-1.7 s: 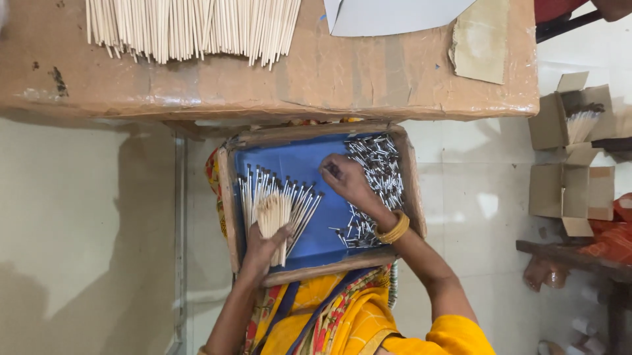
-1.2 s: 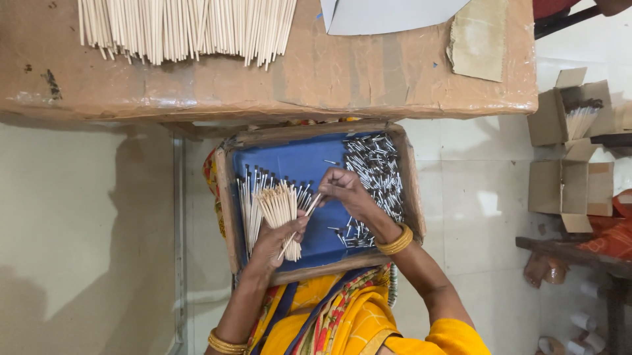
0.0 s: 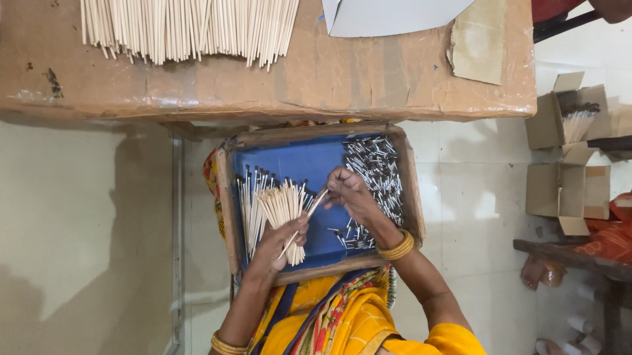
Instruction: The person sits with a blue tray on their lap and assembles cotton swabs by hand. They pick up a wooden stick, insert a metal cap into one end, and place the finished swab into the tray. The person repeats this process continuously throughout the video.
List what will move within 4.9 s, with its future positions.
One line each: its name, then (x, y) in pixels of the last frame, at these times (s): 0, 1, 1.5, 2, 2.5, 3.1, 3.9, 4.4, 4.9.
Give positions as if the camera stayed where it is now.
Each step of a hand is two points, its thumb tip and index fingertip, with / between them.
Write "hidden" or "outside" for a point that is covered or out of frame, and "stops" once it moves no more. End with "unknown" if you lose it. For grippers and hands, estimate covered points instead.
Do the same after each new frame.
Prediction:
bundle of wooden sticks: (284, 219) (275, 222) (283, 221) (298, 231) (280, 223) (285, 221) (294, 227) (275, 223) (289, 221)
left hand: (303, 219)/(305, 215) (294, 227)/(291, 225) (303, 221)/(301, 216) (296, 235)/(297, 221) (292, 231)/(288, 219) (303, 221)/(306, 215) (298, 234)/(292, 218) (296, 227)/(294, 224) (308, 224)/(308, 220)
right hand: (331, 181)/(330, 184) (331, 171)/(334, 169) (328, 184)/(327, 187) (324, 193)/(321, 200) (343, 164)/(339, 157) (335, 178)/(335, 180) (326, 189)/(323, 192) (325, 175)/(327, 172) (330, 187)/(332, 189)

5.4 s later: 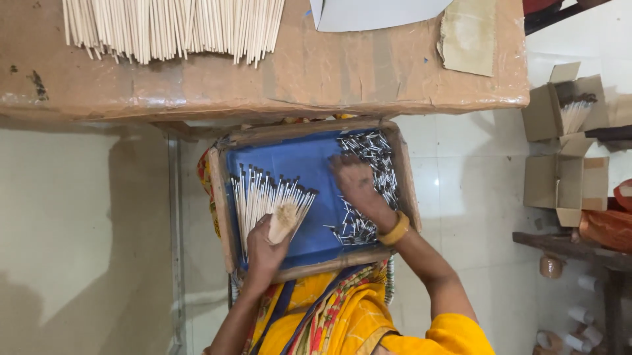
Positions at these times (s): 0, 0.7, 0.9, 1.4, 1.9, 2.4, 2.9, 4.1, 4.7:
left hand: (292, 227)/(288, 213) (302, 220)/(300, 217) (304, 221)/(302, 217) (309, 225)/(305, 218) (287, 231)/(283, 228) (295, 225)/(294, 224) (306, 222)/(305, 215) (297, 221)/(296, 215) (306, 219)/(305, 214)
right hand: (327, 170)/(329, 165) (333, 177)/(328, 180) (335, 178)/(331, 181) (332, 190)/(330, 192) (349, 164)/(348, 157) (335, 167)/(336, 163) (331, 184)/(330, 185) (329, 167)/(325, 164) (328, 184)/(330, 186)

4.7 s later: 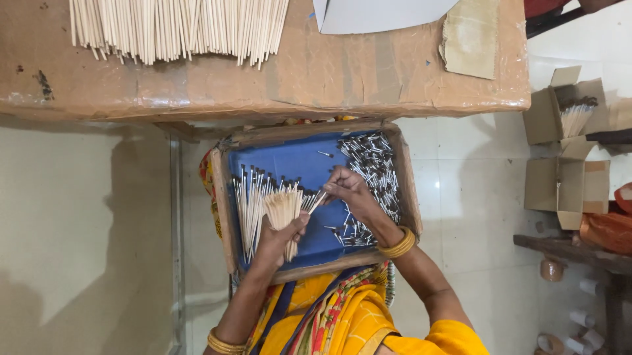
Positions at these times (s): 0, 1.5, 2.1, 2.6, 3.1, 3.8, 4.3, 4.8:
bundle of wooden sticks: (283, 218) (271, 214) (279, 215) (268, 231) (275, 219) (283, 217) (282, 222) (279, 216)
left hand: (306, 219)/(305, 214) (291, 214)/(290, 207) (305, 219)/(300, 217) (283, 239)/(282, 236) (296, 223)/(294, 217) (306, 218)/(305, 215) (296, 227)/(291, 217) (299, 216)/(300, 213)
right hand: (328, 185)/(330, 187) (314, 172)/(314, 171) (317, 187)/(319, 189) (343, 162)/(341, 152) (332, 169)/(332, 166) (330, 184)/(330, 187) (321, 181)/(330, 171) (329, 175)/(327, 178)

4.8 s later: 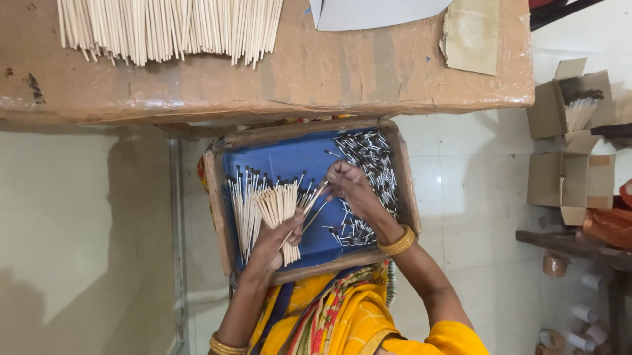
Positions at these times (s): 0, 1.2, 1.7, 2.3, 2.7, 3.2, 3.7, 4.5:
bundle of wooden sticks: (279, 216) (279, 218) (301, 233) (283, 227) (279, 225) (280, 217) (294, 222) (279, 218)
left hand: (299, 216)/(301, 213) (299, 217)/(300, 213) (303, 236)/(303, 221) (286, 236)/(280, 221) (289, 234)/(284, 227) (300, 216)/(299, 212) (309, 228)/(303, 210) (297, 219)/(295, 217)
right hand: (330, 175)/(328, 177) (327, 179)/(327, 181) (325, 193)/(326, 196) (338, 177)/(338, 173) (346, 179)/(337, 173) (338, 169)/(338, 168) (329, 188)/(331, 191) (326, 173)/(326, 169)

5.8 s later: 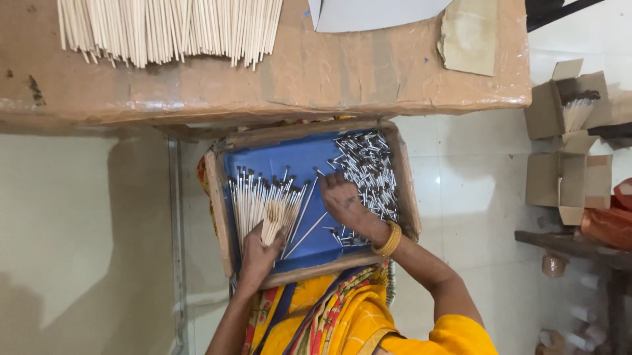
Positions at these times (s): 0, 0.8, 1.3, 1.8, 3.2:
bundle of wooden sticks: (273, 223) (281, 220) (294, 223) (297, 231) (285, 226)
wooden stick: hidden (299, 220) (313, 209) (309, 213) hidden
left hand: (285, 230)/(283, 228) (299, 219)/(301, 214) (308, 226)/(305, 212) (304, 234)/(303, 224) (292, 230)/(287, 217)
right hand: (336, 191)/(329, 184) (326, 181)/(322, 180) (328, 189)/(328, 192) (321, 196)/(323, 198) (319, 182)/(324, 179)

